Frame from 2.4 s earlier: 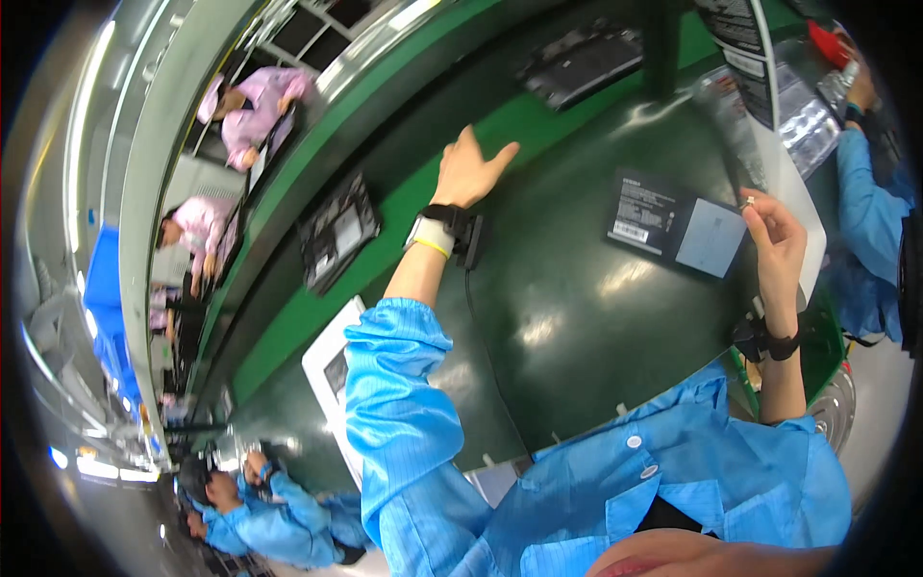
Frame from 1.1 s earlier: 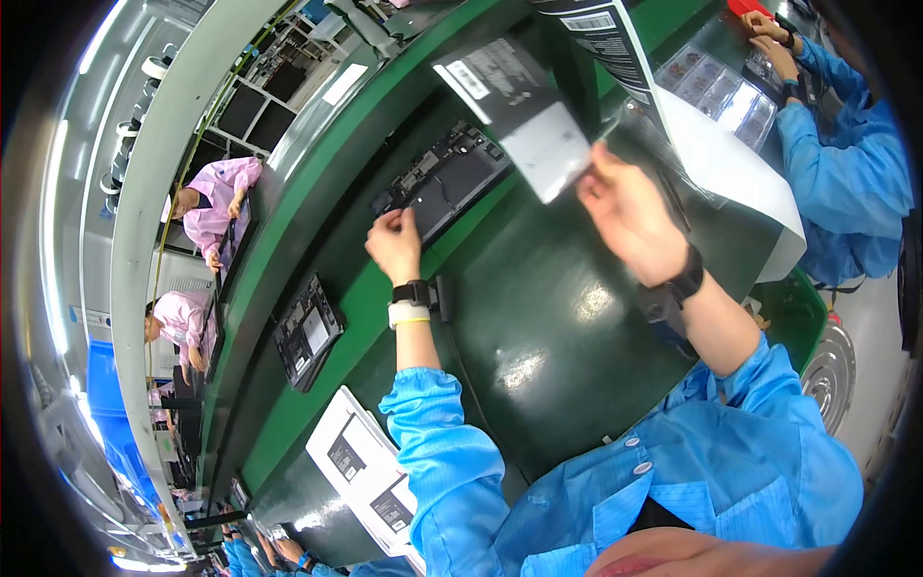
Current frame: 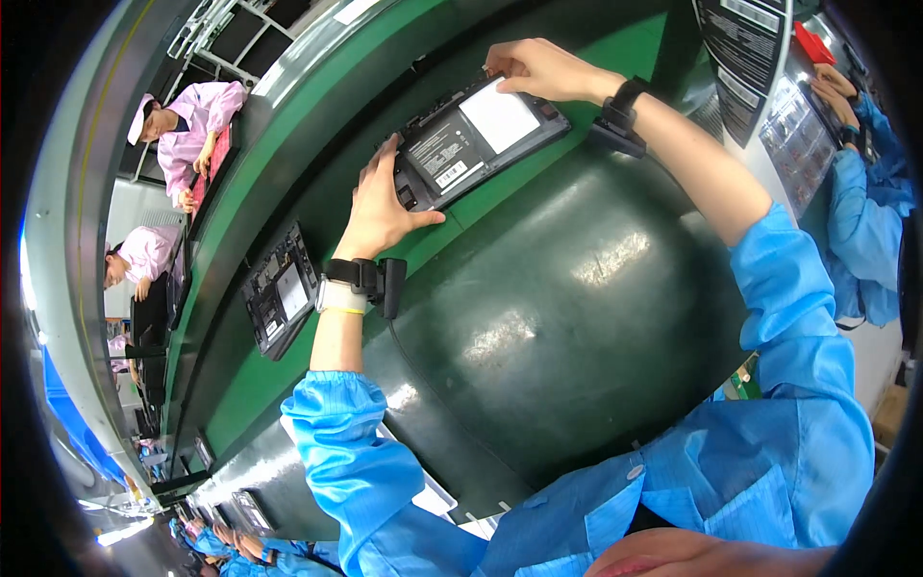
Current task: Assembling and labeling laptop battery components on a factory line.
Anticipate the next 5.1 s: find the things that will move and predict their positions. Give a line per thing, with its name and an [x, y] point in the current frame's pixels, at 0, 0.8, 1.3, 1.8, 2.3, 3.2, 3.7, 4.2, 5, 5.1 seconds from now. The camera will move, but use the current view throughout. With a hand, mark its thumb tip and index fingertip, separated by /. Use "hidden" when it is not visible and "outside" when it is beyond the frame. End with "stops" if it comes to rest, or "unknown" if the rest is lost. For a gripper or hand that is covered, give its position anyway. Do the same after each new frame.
black and silver laptop battery: [470, 137] [473, 149] [470, 151] [472, 151] [474, 151] [472, 147] [460, 145] [565, 187] [592, 216] [594, 216]
open laptop chassis: [476, 137] [468, 137] [471, 135] [466, 135] [463, 134] [467, 132] [467, 135] [593, 156] [647, 180] [651, 173]
left hand: [436, 207]/[395, 134] [440, 223]/[406, 142] [436, 229]/[407, 146] [432, 227]/[411, 148] [440, 216]/[416, 164] [489, 179]/[455, 133] [409, 183]/[384, 178] [464, 212]/[411, 182] [473, 212]/[440, 194] [473, 214]/[440, 194]
right hand: [497, 86]/[495, 71] [499, 102]/[503, 84] [497, 105]/[502, 89] [521, 123]/[499, 93] [523, 135]/[502, 108] [499, 172]/[471, 128] [514, 123]/[518, 106] [654, 145]/[659, 70] [672, 172]/[673, 115] [672, 167]/[668, 112]

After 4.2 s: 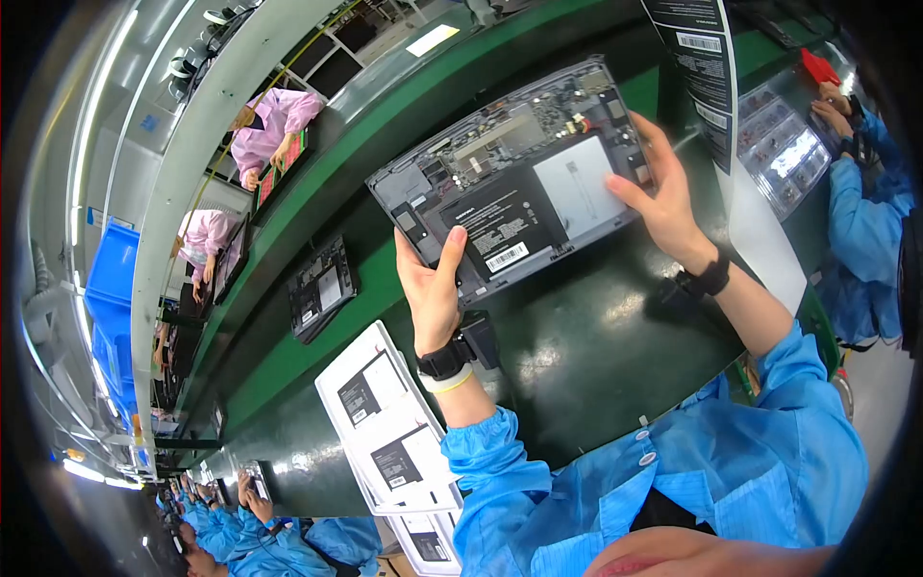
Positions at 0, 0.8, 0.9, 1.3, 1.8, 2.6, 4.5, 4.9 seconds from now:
black and silver laptop battery: [537, 212] [555, 235] [557, 235] [563, 231] [554, 215] [414, 196] hidden hidden
open laptop chassis: [512, 180] [533, 199] [533, 195] [531, 196] [534, 194] [407, 191] hidden hidden
left hand: [460, 226]/[427, 203] [465, 226]/[447, 214] [465, 228]/[447, 213] [496, 221]/[460, 210] [504, 236]/[480, 209] [358, 216]/[346, 223] outside/[561, 576] [580, 524]/[579, 525]
right hand: [609, 178]/[623, 116] [620, 198]/[631, 153] [618, 194]/[628, 151] [590, 186]/[598, 154] [595, 165]/[597, 156] [551, 251]/[542, 233] [559, 403]/[573, 405] [554, 415]/[569, 414]

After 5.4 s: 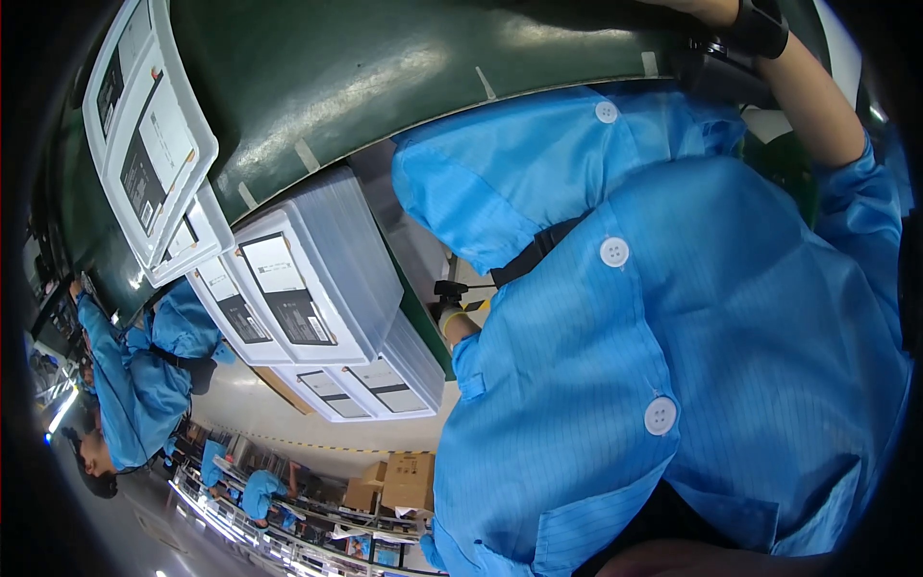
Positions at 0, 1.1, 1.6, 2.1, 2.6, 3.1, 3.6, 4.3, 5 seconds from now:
white tray with two batteries: [361, 389] [361, 389] [361, 389] [361, 389] [357, 391] [345, 405] [282, 476] hidden hidden
left hand: [436, 245]/[420, 256] [413, 246]/[396, 251] [457, 237]/[426, 228] [330, 453]/[326, 459] [389, 412]/[369, 411] [354, 448]/[357, 441] [305, 485]/[310, 475] unknown

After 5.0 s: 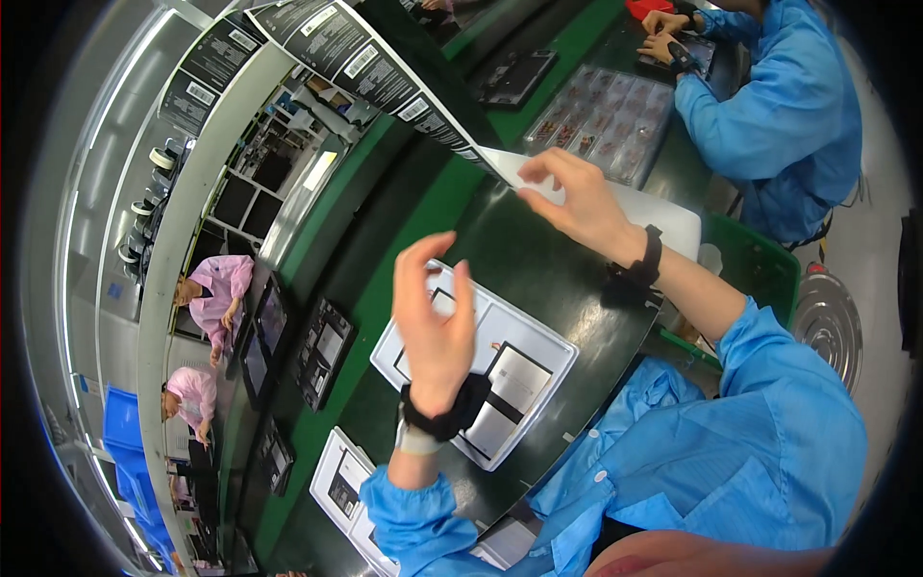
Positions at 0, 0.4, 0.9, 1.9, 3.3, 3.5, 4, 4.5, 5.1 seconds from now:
long backing strip of black labels: [440, 130] [455, 148] [456, 150] [473, 146] [520, 187] [494, 223] [490, 192] [466, 201] [581, 168]
black barcode label: [437, 125] [468, 162] [463, 164] [480, 146] [575, 220] [551, 256] [538, 225] [517, 261] [529, 408]
left hand: [459, 267]/[447, 238] [512, 213]/[485, 183] [506, 235]/[498, 207] [468, 194]/[405, 175] [574, 257]/[536, 294] [558, 277]/[534, 341] [584, 289]/[564, 264] [491, 283]/[485, 274] [523, 447]/[523, 441]
right hand: [529, 194]/[532, 174] [528, 207]/[524, 199] [526, 223]/[511, 214] [564, 174]/[552, 164] [616, 254]/[610, 245] [606, 262]/[612, 253] [600, 283]/[590, 280] [608, 258]/[598, 248] [548, 348]/[525, 329]

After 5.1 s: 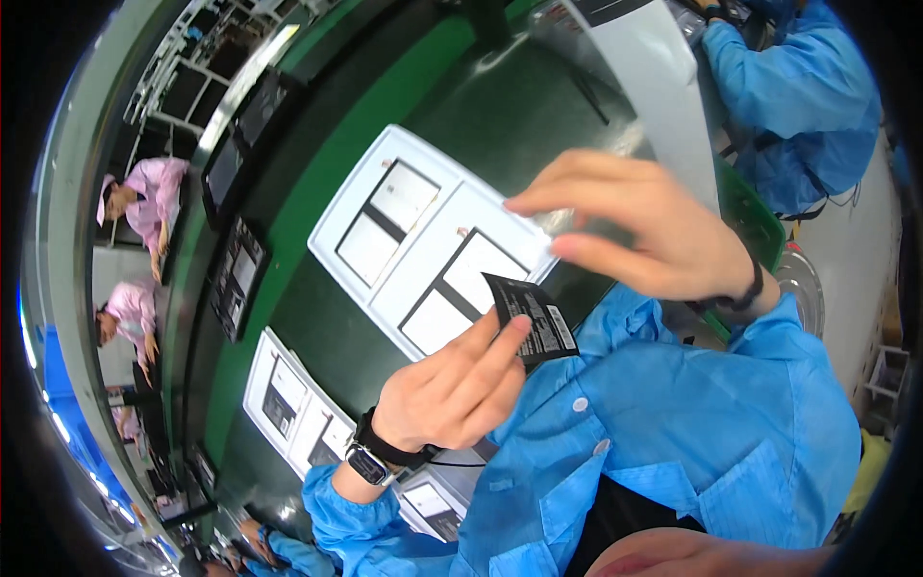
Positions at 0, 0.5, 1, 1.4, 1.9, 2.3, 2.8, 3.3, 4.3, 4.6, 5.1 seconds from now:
white tray with two batteries: [430, 248] [430, 248] [430, 248] [450, 256] [459, 263] stops
black barcode label: [534, 317] [428, 331] [394, 289] [425, 237] [384, 241] [389, 249] [386, 246] [387, 249] [395, 243] [390, 244] [383, 246]
left hand: [499, 366]/[503, 359] [443, 381]/[441, 365] [403, 352]/[398, 328] [365, 260]/[337, 226] [393, 307]/[380, 273] stops
right hand: [561, 238]/[532, 208] [478, 290]/[474, 275] [452, 256]/[457, 251] [459, 202]/[465, 198] [419, 219]/[429, 219] [427, 230]/[435, 227] [429, 231]/[436, 227] [430, 237]/[438, 233] [437, 230]/[444, 227] unknown

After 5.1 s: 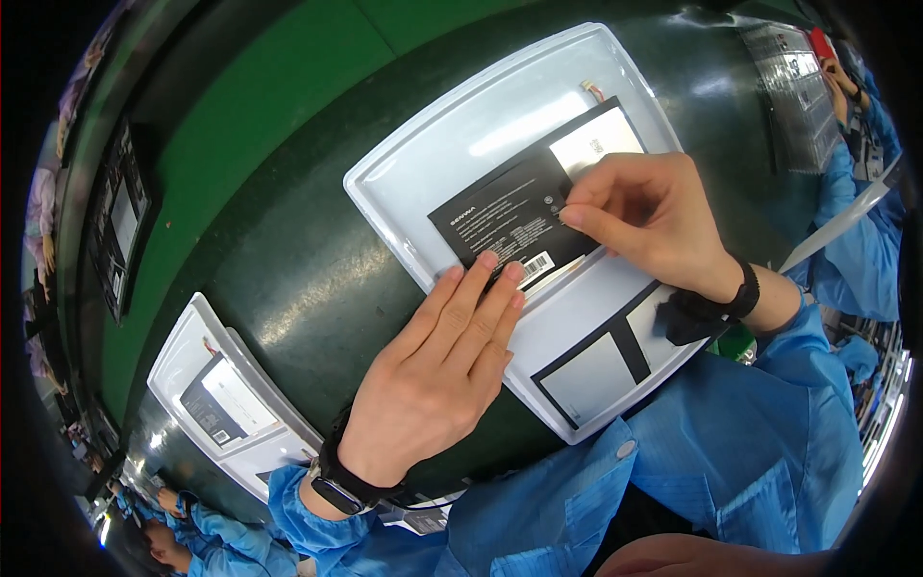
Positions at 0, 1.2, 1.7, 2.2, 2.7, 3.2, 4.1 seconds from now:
long backing strip of black labels: [851, 216] [851, 216] [851, 216] hidden hidden hidden [860, 303]
black barcode label: [512, 219] [554, 203] stops
left hand: [490, 354]/[514, 296] [482, 337]/[514, 280] [545, 275]/[547, 175] unknown
right hand: [569, 215]/[576, 213] [640, 303]/[633, 222] [758, 351]/[794, 321] [894, 216]/[888, 195] unknown

